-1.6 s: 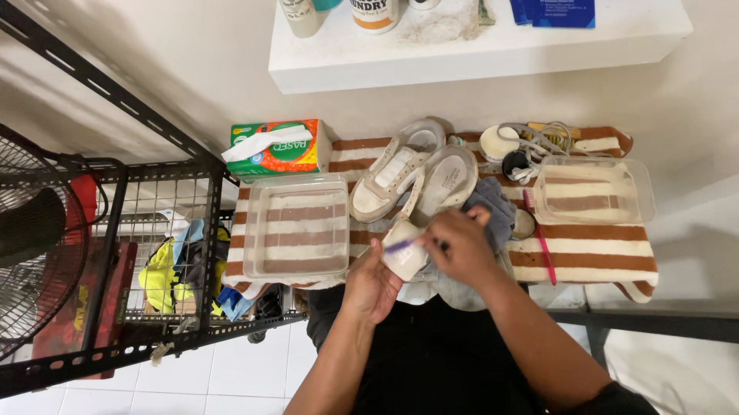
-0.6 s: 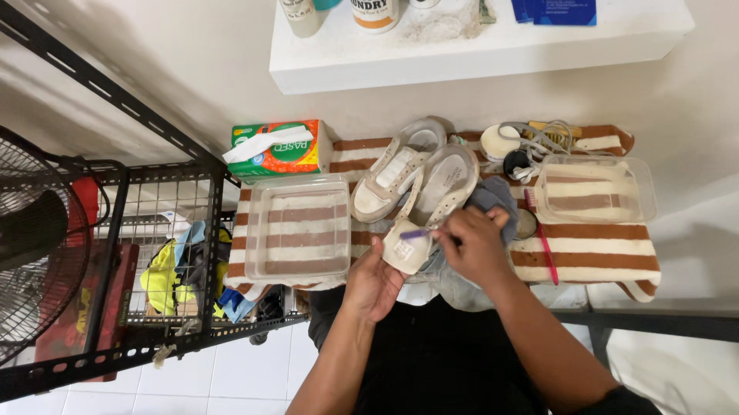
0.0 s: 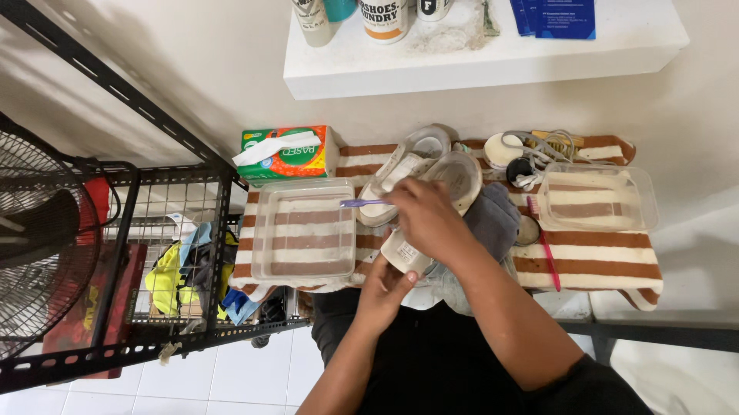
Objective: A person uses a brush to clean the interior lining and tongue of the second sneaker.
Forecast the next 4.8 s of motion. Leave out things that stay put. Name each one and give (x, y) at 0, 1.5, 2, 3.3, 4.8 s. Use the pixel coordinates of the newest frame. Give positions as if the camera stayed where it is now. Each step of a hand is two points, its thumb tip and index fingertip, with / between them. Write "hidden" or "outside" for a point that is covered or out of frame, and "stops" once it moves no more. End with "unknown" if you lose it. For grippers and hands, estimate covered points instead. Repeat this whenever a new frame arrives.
purple toothbrush: (374, 203) (424, 222) (421, 234) (413, 246) (412, 240)
white and beige sneaker: (453, 196) (441, 205) (441, 204) (438, 208) (435, 209)
left hand: (420, 278)/(401, 242) (415, 229)/(422, 218) (417, 234)/(420, 219) (420, 231)/(422, 218) (400, 258)/(401, 235)
right hand: (399, 216)/(387, 210) (434, 230)/(443, 232) (432, 241)/(442, 246) (423, 251)/(439, 257) (421, 247)/(433, 252)

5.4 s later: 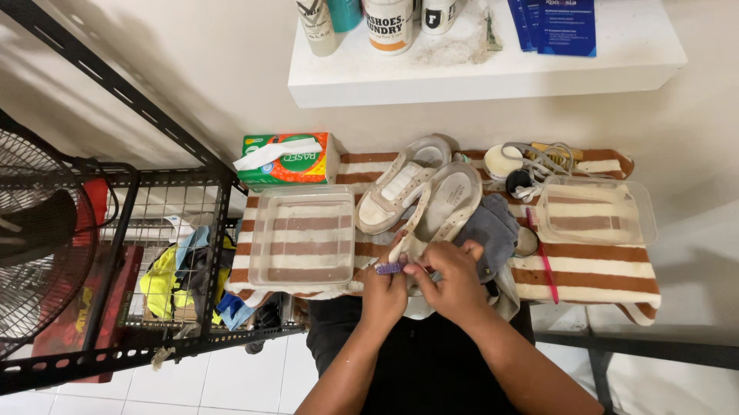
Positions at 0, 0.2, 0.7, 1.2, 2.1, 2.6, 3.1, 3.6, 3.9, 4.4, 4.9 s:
purple toothbrush: (401, 267) (405, 265) (404, 269) (419, 255) (413, 266) (421, 248) (430, 244) (424, 242) (409, 259) (410, 264) (427, 247)
left hand: (403, 263)/(404, 240) (407, 253)/(416, 261) (402, 262)/(401, 239) (383, 260)/(394, 247) (387, 250)/(409, 247) (384, 251)/(405, 250) (378, 250)/(400, 251) (405, 258)/(394, 240) (408, 259)/(411, 255) (403, 268)/(404, 240) (409, 270)/(413, 248)
right hand: (410, 272)/(422, 274) (413, 267)/(427, 274) (411, 273)/(423, 275) (425, 265)/(436, 265) (418, 270)/(437, 272) (428, 255)/(441, 255) (437, 250)/(448, 250) (431, 249)/(442, 247) (418, 263)/(428, 268) (417, 272)/(426, 275) (433, 258)/(444, 259)

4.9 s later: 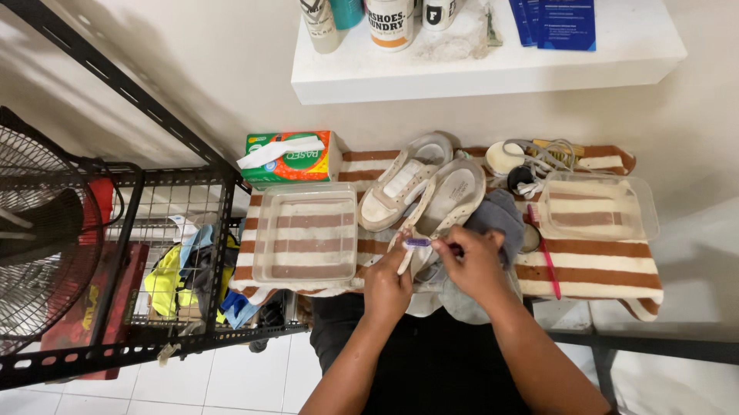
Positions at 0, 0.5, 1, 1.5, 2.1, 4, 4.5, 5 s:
purple toothbrush: (430, 243) (422, 259) (411, 267) (417, 242) (417, 250) (395, 227) (423, 228) (449, 229)
left hand: (412, 266)/(415, 243) (405, 266)/(411, 241) (405, 267)/(410, 242) (393, 259)/(393, 246) (380, 255)/(388, 246) (416, 234)/(410, 234) (435, 228)/(420, 241) (432, 240)/(436, 224)
right hand: (435, 253)/(446, 255) (429, 264)/(439, 267) (418, 272)/(430, 274) (419, 249)/(434, 262) (421, 262)/(435, 273) (410, 248)/(404, 239) (344, 246)/(355, 242) (450, 247)/(470, 256)

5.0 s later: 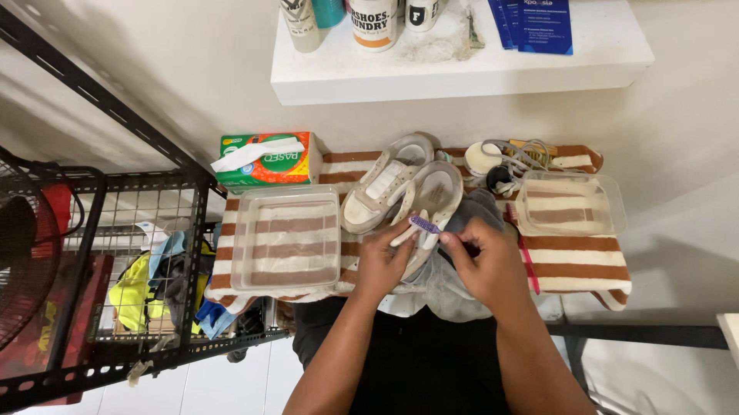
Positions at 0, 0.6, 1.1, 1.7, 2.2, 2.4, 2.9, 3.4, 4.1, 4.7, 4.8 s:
purple toothbrush: (436, 231) (429, 251) (461, 232) (426, 247) (438, 240) (431, 241) (448, 238) (451, 239) (423, 238) (415, 245) (438, 223)
left hand: (420, 242)/(423, 226) (420, 245)/(433, 234) (430, 247)/(443, 238) (435, 236)/(437, 237) (431, 240)/(432, 244) (431, 239)/(431, 241) (427, 246)/(436, 240) (426, 247)/(435, 239) (409, 231)/(416, 234) (388, 219)/(412, 234) (394, 223)/(418, 231)
right hand: (438, 249)/(458, 257) (442, 260)/(457, 269) (463, 255)/(478, 261) (441, 256)/(455, 263) (438, 257)/(452, 263) (437, 257)/(451, 264) (445, 259)/(461, 268) (446, 260)/(463, 269) (427, 254)/(440, 261) (421, 251)/(433, 258) (439, 242)/(450, 249)

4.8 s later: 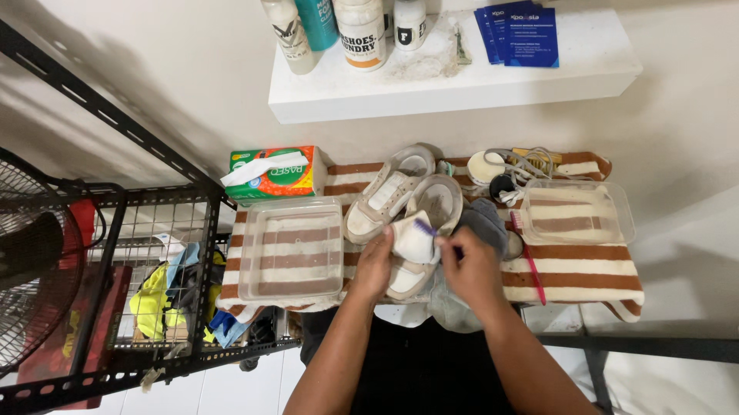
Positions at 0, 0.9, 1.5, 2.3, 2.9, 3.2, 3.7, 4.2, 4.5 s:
purple toothbrush: (435, 235) (425, 255) (417, 289) (366, 248) (412, 266) (401, 283) (399, 285) (415, 263) (413, 280)
left hand: (391, 236)/(415, 243) (423, 252)/(425, 261) (404, 304)/(365, 268) (396, 284)/(391, 273) (396, 283)/(407, 282) (398, 280)/(404, 268) (391, 278)/(397, 268) (371, 279)/(383, 274) (373, 276)/(383, 271)
right hand: (437, 254)/(448, 262) (439, 258)/(452, 267) (428, 297)/(436, 302) (380, 262)/(382, 260) (412, 291)/(423, 296) (416, 289)/(427, 294) (411, 288)/(425, 295) (414, 286)/(427, 293) (418, 292)/(433, 296)

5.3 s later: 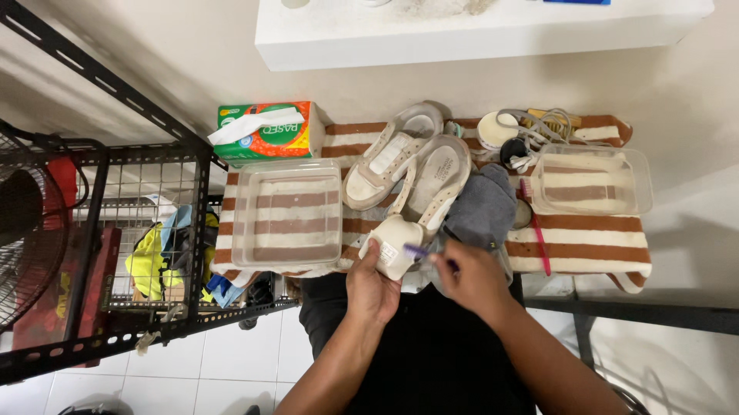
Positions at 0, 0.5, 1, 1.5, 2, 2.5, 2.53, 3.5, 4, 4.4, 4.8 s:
purple toothbrush: (430, 255) (477, 214) (452, 211) (376, 286) (385, 238) (541, 239) (578, 232) (414, 179) (433, 172) (496, 186) (510, 197)
white and beige sneaker: (423, 205) (422, 206) (416, 204) (436, 196) (433, 196) (429, 189) (426, 196) (416, 229) (419, 222) (424, 209) (427, 216)
dark blue-gray cloth: (482, 209) (477, 207) (443, 217) (400, 228) (396, 216) (472, 260) (492, 251) (406, 179) (436, 162) (497, 187) (496, 198)
left hand: (374, 244)/(387, 237) (370, 245)/(383, 240) (367, 241)/(384, 236) (368, 256)/(390, 251) (367, 255)/(392, 249) (363, 247)/(391, 236) (363, 246)/(390, 235) (391, 209)/(401, 205) (394, 215)/(404, 202) (392, 225)/(403, 212) (363, 282)/(389, 265)
right hand: (429, 274)/(443, 284) (477, 233)/(497, 201) (436, 226)/(444, 225) (378, 281)/(399, 285) (388, 250)/(403, 253) (516, 261)/(499, 252) (540, 258)/(516, 250) (423, 191)/(424, 173) (442, 185)/(442, 167) (498, 197)/(503, 192) (507, 197)/(508, 188)

